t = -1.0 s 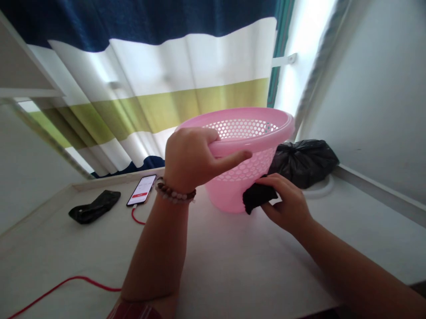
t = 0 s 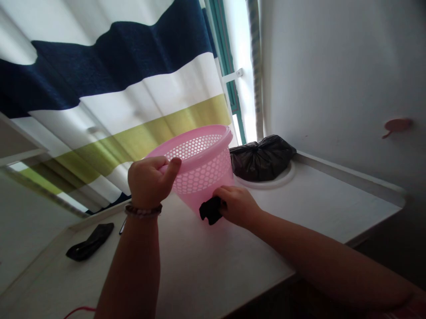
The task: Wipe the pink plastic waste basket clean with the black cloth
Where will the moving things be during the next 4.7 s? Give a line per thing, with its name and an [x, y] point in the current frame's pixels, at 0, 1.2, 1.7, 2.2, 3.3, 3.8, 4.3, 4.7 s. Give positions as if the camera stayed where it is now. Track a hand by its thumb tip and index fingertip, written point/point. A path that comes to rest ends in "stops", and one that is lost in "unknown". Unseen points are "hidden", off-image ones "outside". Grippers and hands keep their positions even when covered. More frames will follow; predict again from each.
pink plastic waste basket: [198, 173] [164, 186] [168, 183] [171, 181] [172, 179] [179, 173] [181, 172] [180, 175]
black cloth: [210, 210] [206, 211] [216, 219] [223, 194] [218, 209] [217, 193] [223, 199] [204, 216]
left hand: [178, 162]/[163, 179] [168, 167]/[149, 185] [169, 165]/[150, 183] [170, 164]/[150, 184] [167, 164]/[148, 183] [170, 169]/[150, 185] stops
right hand: [222, 205]/[215, 199] [211, 205]/[213, 202] [219, 216]/[220, 214] [227, 192]/[224, 188] [225, 205]/[223, 204] [224, 188]/[219, 182] [229, 190]/[225, 189] [212, 208]/[205, 207]

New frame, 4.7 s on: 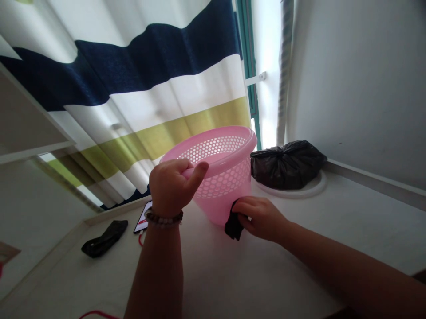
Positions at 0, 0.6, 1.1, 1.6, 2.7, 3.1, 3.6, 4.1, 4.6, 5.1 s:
pink plastic waste basket: [217, 175] [217, 176] [215, 176] [213, 177] [213, 180] [208, 179] [209, 179] [207, 181] [206, 181] [199, 185]
black cloth: [234, 223] [237, 207] [238, 230] [247, 205] [239, 202] [237, 211] [238, 203] [240, 214] [244, 204] [243, 206]
right hand: [243, 214]/[235, 213] [252, 197]/[247, 193] [245, 217]/[247, 219] [253, 196]/[252, 193] [247, 201]/[245, 199] [245, 207]/[246, 210] [245, 200]/[245, 202] [246, 210]/[247, 212] [248, 203]/[248, 205] [248, 203]/[247, 203]

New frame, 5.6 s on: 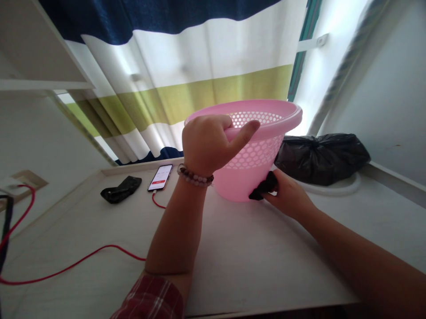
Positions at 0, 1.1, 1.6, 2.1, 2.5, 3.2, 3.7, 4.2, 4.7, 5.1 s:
pink plastic waste basket: [243, 151] [256, 148] [259, 147] [256, 147] [255, 146] [253, 149] [248, 149] [254, 146] stops
black cloth: [264, 186] [252, 205] [290, 171] [264, 201] [281, 179] [276, 190] [265, 195] [264, 186] [272, 185] [254, 196]
right hand: [263, 193]/[268, 183] [261, 206]/[259, 205] [298, 173]/[295, 167] [271, 200]/[268, 196] [289, 177]/[285, 172] [283, 186]/[278, 183] [274, 192]/[270, 190] [273, 184]/[273, 183] [279, 181]/[277, 181] [263, 193]/[267, 195]

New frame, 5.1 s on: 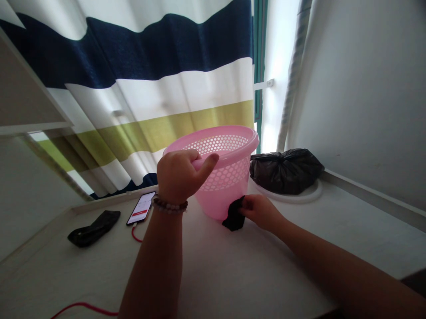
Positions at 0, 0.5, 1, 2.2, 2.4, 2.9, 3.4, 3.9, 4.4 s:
pink plastic waste basket: [218, 173] [217, 173] [216, 173] [210, 177] [209, 177] [208, 177] [210, 177] [216, 176] [215, 175]
black cloth: [234, 215] [248, 196] [241, 213] [240, 203] [242, 202] [241, 202] [243, 201] [248, 195] [243, 201]
right hand: [242, 211]/[245, 212] [252, 193]/[253, 189] [247, 211]/[243, 208] [248, 200]/[245, 198] [247, 200]/[249, 196] [247, 198]/[247, 195] [248, 198]/[247, 195] [254, 194]/[251, 191] [250, 200]/[248, 200]

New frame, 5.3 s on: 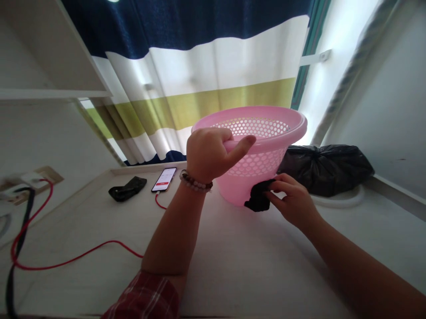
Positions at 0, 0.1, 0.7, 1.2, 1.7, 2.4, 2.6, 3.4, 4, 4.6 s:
pink plastic waste basket: [248, 157] [248, 157] [247, 157] [246, 157] [247, 157] [255, 156] [254, 156] [258, 153] [262, 154] [261, 155]
black cloth: [259, 197] [256, 208] [270, 190] [264, 193] [259, 201] [259, 197] [258, 202] [261, 201] [259, 199] [258, 193]
left hand: [255, 140]/[222, 154] [256, 139]/[222, 154] [257, 139]/[223, 154] [254, 139]/[220, 153] [254, 140]/[223, 153] [252, 140]/[221, 154] [250, 139]/[219, 152] [245, 139]/[219, 151] [229, 139]/[215, 153] [240, 137]/[215, 152]
right hand: [268, 194]/[267, 194] [262, 203]/[263, 204] [277, 187]/[274, 183] [274, 193]/[272, 192] [269, 200]/[269, 198] [270, 195]/[273, 196] [268, 201]/[271, 202] [274, 198]/[274, 202] [275, 197]/[278, 204] [274, 190]/[277, 201]

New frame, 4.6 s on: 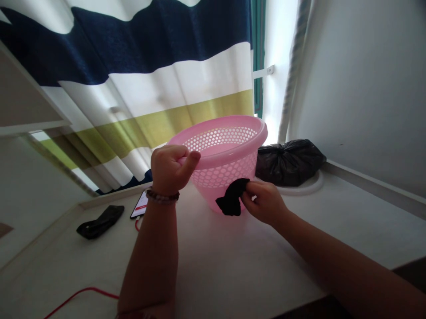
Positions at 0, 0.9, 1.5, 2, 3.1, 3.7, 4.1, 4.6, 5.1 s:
pink plastic waste basket: [222, 165] [208, 173] [208, 169] [205, 169] [207, 168] [203, 170] [203, 171] [214, 166] [216, 164]
black cloth: [232, 198] [230, 200] [236, 210] [235, 211] [238, 212] [237, 201] [234, 212] [236, 198] [237, 195]
left hand: [198, 152]/[180, 169] [201, 152]/[176, 169] [204, 154]/[183, 168] [204, 154]/[182, 167] [206, 155]/[188, 167] stops
right hand: [244, 193]/[250, 202] [238, 196]/[242, 201] [244, 204]/[244, 206] [245, 204]/[243, 206] [245, 205]/[243, 207] [245, 195]/[244, 195] [240, 207]/[240, 209] [246, 193]/[247, 196] [249, 190]/[250, 194]

